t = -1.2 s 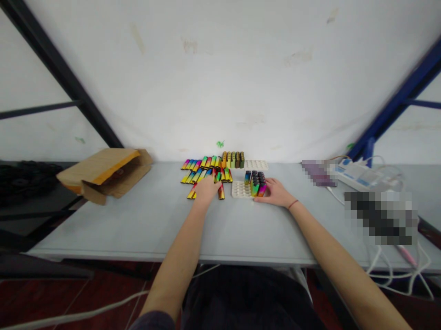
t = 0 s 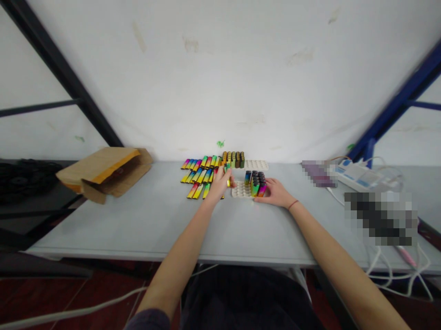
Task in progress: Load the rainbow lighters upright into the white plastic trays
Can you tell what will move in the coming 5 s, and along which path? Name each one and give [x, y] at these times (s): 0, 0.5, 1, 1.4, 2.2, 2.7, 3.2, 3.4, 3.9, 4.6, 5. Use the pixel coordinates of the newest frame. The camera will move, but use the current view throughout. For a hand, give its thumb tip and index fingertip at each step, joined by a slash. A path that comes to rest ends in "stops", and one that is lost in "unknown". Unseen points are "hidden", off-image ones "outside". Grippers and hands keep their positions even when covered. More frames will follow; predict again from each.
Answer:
green-gold rainbow lighter: [227, 171] [229, 179] [227, 176] [225, 176] [223, 176] [241, 177] [245, 180] stops
red-gold rainbow lighter: [223, 195] [223, 195] [223, 195] [223, 195] [223, 195] [223, 195] [223, 195] [223, 195] [223, 195] [223, 183] [223, 177]
left hand: [233, 168]/[231, 171] [224, 161]/[233, 174] [223, 169]/[227, 180] [221, 170]/[226, 178] [218, 167]/[224, 177] [243, 178]/[244, 175] [246, 181]/[247, 174] [244, 183]/[248, 182] [225, 185]/[218, 187] unknown

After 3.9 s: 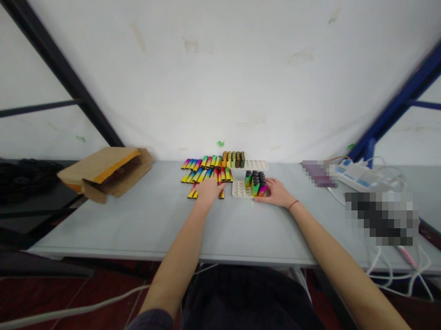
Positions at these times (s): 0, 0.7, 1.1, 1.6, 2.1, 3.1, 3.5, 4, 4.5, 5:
red-gold rainbow lighter: [221, 192] [222, 182] [223, 176] [224, 177] [225, 178] [225, 177] [241, 178] [245, 181] stops

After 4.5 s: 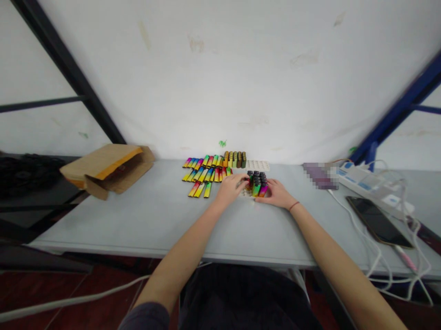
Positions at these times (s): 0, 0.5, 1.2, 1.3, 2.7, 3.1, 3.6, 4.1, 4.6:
silver-gold rainbow lighter: [194, 189] [194, 189] [205, 187] [207, 186] [228, 180] [225, 178] [227, 179] [228, 178] [236, 181]
left hand: [247, 182]/[250, 179] [225, 176]/[225, 173] [207, 193]/[203, 187] [208, 193]/[205, 188] [227, 168]/[231, 175] [221, 167]/[228, 180] [223, 172]/[229, 179] [225, 173]/[230, 178] unknown

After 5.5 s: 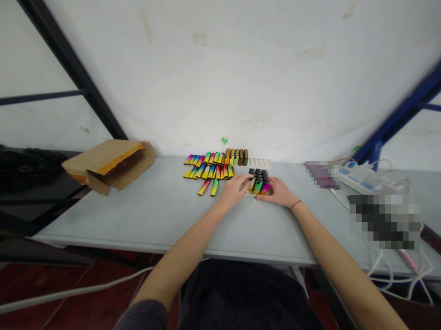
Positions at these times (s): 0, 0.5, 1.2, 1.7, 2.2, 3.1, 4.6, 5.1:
green-gold rainbow lighter: [214, 188] [214, 188] [234, 181] [229, 177] [230, 178] [230, 177] [247, 180] [250, 185]
left hand: [250, 182]/[253, 178] [216, 177]/[213, 182] [233, 174]/[234, 180] [227, 166]/[234, 172] [226, 164]/[233, 173] [229, 171]/[231, 178] [250, 181]/[251, 178] [252, 186]/[254, 180]

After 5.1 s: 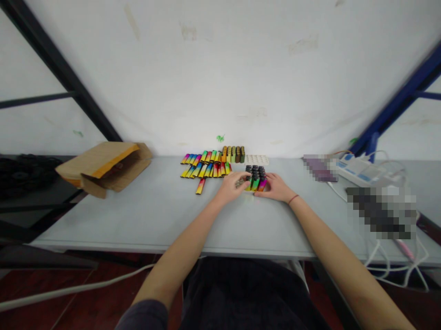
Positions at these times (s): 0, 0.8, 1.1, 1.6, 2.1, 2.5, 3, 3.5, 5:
red-gold rainbow lighter: hidden [201, 187] [202, 186] [214, 171] [224, 172] [226, 177] [228, 178] [225, 178] [224, 176]
left hand: [249, 183]/[251, 177] [205, 181]/[198, 187] [209, 186]/[201, 189] [215, 161]/[217, 169] [221, 163]/[227, 165] [223, 164]/[230, 172] [225, 164]/[232, 175] [225, 168]/[227, 178] [224, 168]/[224, 177]

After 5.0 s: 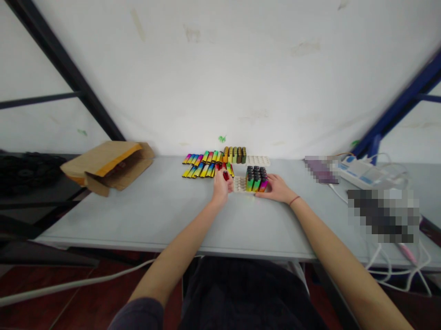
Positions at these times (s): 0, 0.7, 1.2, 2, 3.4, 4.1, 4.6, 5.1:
red-gold rainbow lighter: [225, 176] [239, 167] [243, 173] stops
left hand: [225, 169]/[225, 178] [240, 163]/[242, 162] [244, 170]/[246, 165] [231, 165]/[225, 166] unknown

